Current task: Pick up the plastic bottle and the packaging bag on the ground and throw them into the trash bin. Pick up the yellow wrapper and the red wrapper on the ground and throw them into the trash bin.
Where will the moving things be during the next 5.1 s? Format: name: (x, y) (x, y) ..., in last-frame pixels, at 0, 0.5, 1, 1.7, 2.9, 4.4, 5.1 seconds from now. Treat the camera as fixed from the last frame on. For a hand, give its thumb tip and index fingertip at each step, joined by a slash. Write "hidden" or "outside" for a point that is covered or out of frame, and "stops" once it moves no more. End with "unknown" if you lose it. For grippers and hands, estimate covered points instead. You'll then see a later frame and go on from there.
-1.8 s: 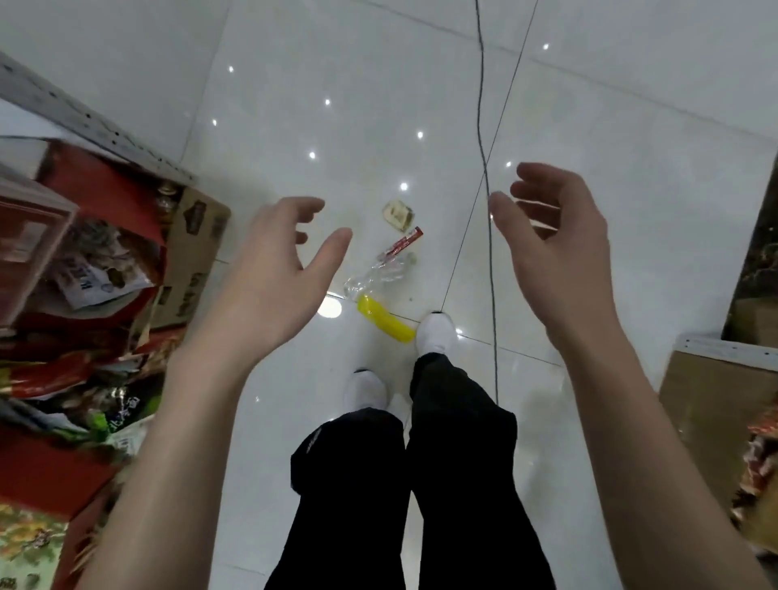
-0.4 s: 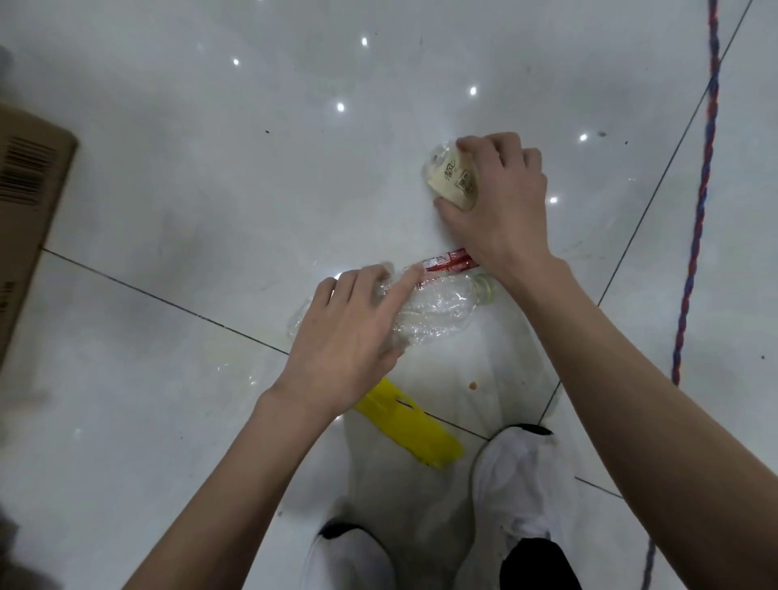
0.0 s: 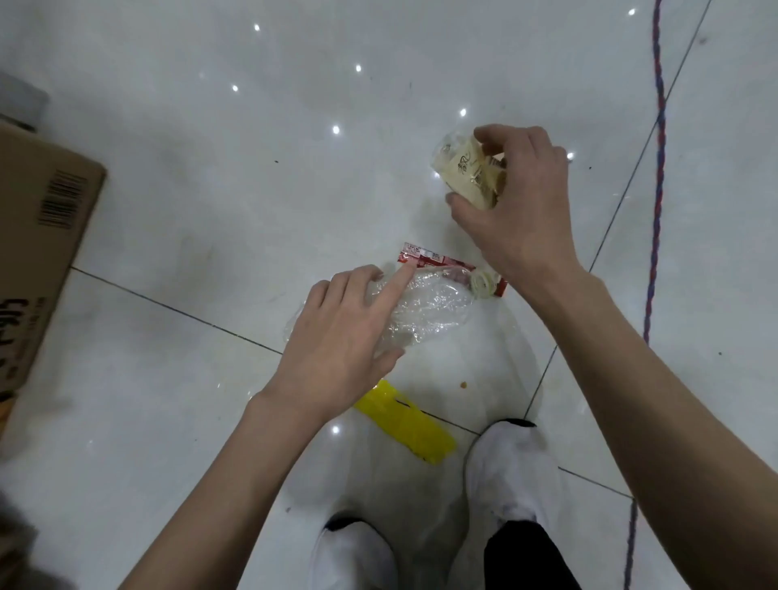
clear plastic bottle with pale green cap: (407, 309) hidden hidden hidden hidden outside outside
crumpled cream and gold packaging bag: (468, 170) hidden hidden hidden hidden hidden outside

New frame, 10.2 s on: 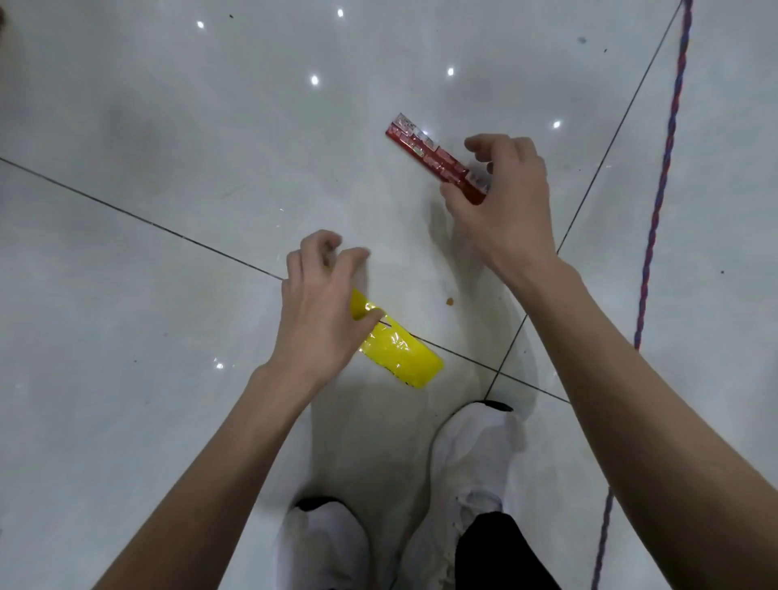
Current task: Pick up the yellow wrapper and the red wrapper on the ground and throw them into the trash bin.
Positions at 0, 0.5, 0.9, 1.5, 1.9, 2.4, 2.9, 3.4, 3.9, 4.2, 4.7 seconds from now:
yellow wrapper strip: (388, 341) (385, 334) (377, 301) hidden hidden hidden hidden hidden hidden hidden hidden
left hand: (376, 318)/(364, 259) (342, 300)/(360, 255) (335, 270)/(345, 251) unknown
right hand: (449, 186)/(465, 148) (440, 188)/(448, 160) (443, 187)/(442, 170) unknown

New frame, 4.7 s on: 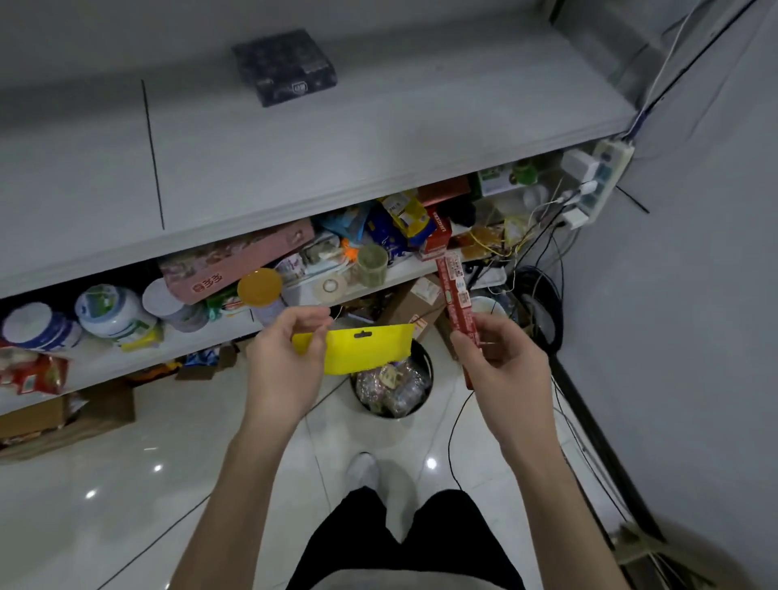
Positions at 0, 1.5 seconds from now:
yellow wrapper strip: (355, 348) (386, 380)
long red wrapper: (461, 310) (389, 358)
left hand: (323, 325)/(327, 314) (374, 370)/(372, 362)
right hand: (457, 332)/(460, 319) (393, 364)/(395, 359)

